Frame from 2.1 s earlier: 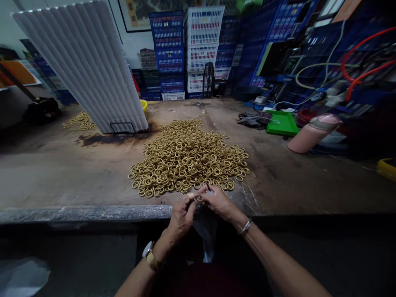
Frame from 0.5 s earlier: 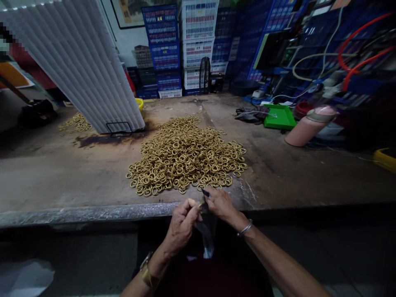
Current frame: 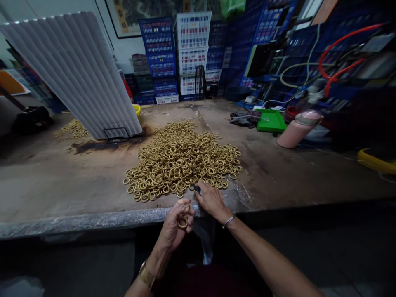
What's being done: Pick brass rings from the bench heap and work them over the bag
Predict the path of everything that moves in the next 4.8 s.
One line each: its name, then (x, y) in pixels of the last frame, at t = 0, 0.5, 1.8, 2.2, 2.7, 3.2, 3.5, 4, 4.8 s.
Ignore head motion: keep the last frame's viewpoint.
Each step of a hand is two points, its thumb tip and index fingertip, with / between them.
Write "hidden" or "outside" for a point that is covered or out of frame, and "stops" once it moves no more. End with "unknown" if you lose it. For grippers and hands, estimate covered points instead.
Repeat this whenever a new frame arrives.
small dark hand tool: (197, 189) (200, 193) (196, 205) (197, 206) (201, 186) (200, 182) (203, 187) (204, 195) (200, 203)
brass ring: hidden (193, 200) (192, 204) (192, 204) (184, 218) hidden hidden hidden hidden
left hand: (185, 204)/(189, 203) (190, 198)/(191, 200) (192, 201)/(192, 208) (193, 204)/(193, 211) (186, 203)/(189, 209) (187, 202)/(187, 205) (193, 196)/(193, 194) (196, 198)/(196, 206) (192, 198)/(192, 207)
right hand: (197, 192)/(197, 189) (197, 196)/(196, 194) (199, 209)/(196, 210) (199, 209)/(195, 211) (202, 189)/(202, 185) (203, 186)/(203, 180) (200, 190)/(199, 189) (196, 194)/(198, 198) (198, 205)/(195, 208)

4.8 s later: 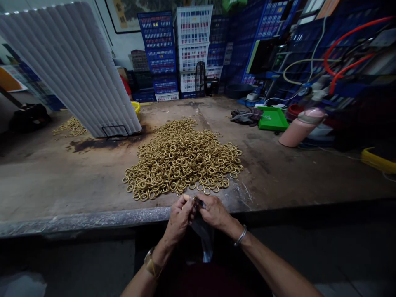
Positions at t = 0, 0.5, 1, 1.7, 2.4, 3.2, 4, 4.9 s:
small dark hand tool: (200, 203) (206, 189) (201, 185) (207, 190) (206, 189) (204, 198) (202, 196) (209, 189)
brass ring: hidden hidden hidden (195, 195) (194, 198) (193, 201) (196, 212) hidden
left hand: (192, 198)/(192, 207) (191, 203)/(193, 211) (185, 201)/(189, 207) (194, 200)/(195, 194) (194, 199)/(194, 200) (190, 200)/(191, 206) (194, 210)/(193, 217) (189, 201)/(189, 205)
right hand: (198, 205)/(196, 207) (205, 193)/(203, 190) (200, 188)/(201, 184) (198, 193)/(202, 196) (195, 193)/(197, 198) (197, 197)/(197, 202) (204, 200)/(201, 201) (206, 193)/(207, 192)

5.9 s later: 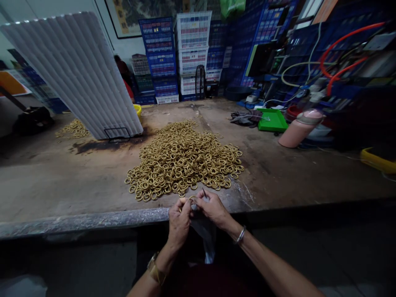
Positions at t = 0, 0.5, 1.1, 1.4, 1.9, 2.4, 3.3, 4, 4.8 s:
small dark hand tool: (205, 196) (205, 197) (202, 203) (198, 206) (200, 196) (200, 202) (195, 204) (192, 205) (188, 206)
heap of brass rings: (183, 162) (183, 162) (183, 162) (183, 162) (183, 162) (183, 162) (191, 160) stops
left hand: (191, 200)/(193, 207) (195, 201)/(195, 207) (191, 202)/(192, 209) (192, 202)/(192, 210) (194, 241)/(195, 240) (152, 198)/(153, 198) (163, 168)/(153, 166) (178, 163)/(170, 160) (157, 166)/(150, 163)
right hand: (194, 198)/(198, 200) (196, 197)/(199, 202) (198, 203)/(197, 207) (200, 210)/(194, 211) (201, 198)/(198, 196) (204, 203)/(198, 199) (199, 206)/(192, 201) unknown

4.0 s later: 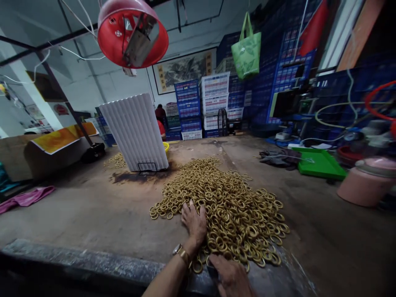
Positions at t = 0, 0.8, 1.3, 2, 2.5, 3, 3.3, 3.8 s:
small dark hand tool: (217, 273) (212, 273) (222, 271) (236, 246) (255, 238) (253, 240) (251, 239) (255, 235)
left hand: (200, 207)/(192, 202) (179, 206)/(172, 202) (186, 235)/(180, 220) (210, 236)/(199, 221) (228, 236)/(227, 228) (231, 234)/(234, 236) stops

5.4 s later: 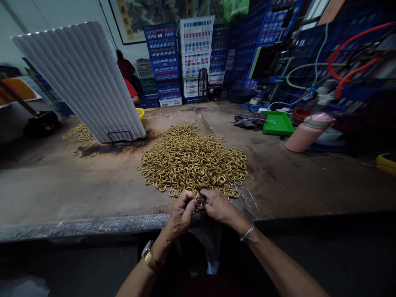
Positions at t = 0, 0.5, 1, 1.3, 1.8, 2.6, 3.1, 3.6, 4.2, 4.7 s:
small dark hand tool: (204, 198) (207, 190) (203, 207) (203, 209) (202, 214) (196, 224) (194, 227) (192, 229) (190, 228) (193, 211)
brass ring: (197, 196) (196, 194) (192, 212) (190, 218) (190, 221) (187, 226) (185, 229) (183, 228) (182, 230) (178, 244)
left hand: (197, 202)/(197, 205) (193, 197)/(193, 198) (190, 208)/(192, 211) (189, 212)/(189, 217) (189, 219)/(190, 222) (188, 227)/(185, 231) (188, 227)/(184, 233) (187, 228)/(181, 234) (185, 228)/(180, 238) (179, 242)/(182, 239)
right hand: (205, 201)/(203, 204) (196, 191)/(197, 202) (194, 206)/(193, 210) (193, 207)/(191, 208) (191, 213)/(190, 216) (196, 226)/(195, 229) (200, 230)/(196, 232) (199, 231)/(194, 230) (198, 232)/(192, 231) (194, 216)/(189, 211)

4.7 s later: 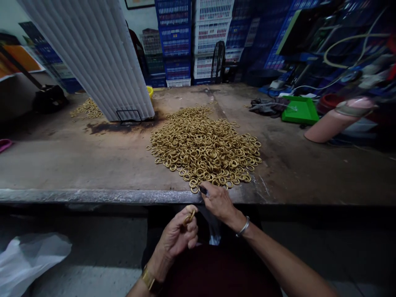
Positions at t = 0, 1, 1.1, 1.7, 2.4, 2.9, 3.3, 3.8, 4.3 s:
small dark hand tool: (204, 191) (213, 177) (216, 180) (218, 188) (209, 198) (211, 191) (183, 180) (184, 178) (207, 190)
brass ring: hidden (200, 187) (201, 187) (205, 189) (206, 194) (208, 203) (175, 215) (173, 206) hidden
left hand: (191, 214)/(194, 212) (191, 185)/(191, 180) (196, 186)/(198, 183) (206, 193)/(207, 195) (208, 194)/(209, 201) (206, 203)/(207, 208) (176, 198)/(180, 202) (174, 188)/(176, 191) (196, 193)/(197, 194)
right hand: (205, 194)/(199, 190) (200, 182)/(201, 186) (203, 184)/(205, 187) (206, 186)/(208, 191) (212, 200)/(208, 201) (212, 195)/(208, 193) (190, 182)/(185, 179) (188, 181)/(184, 176) (197, 190)/(199, 194)

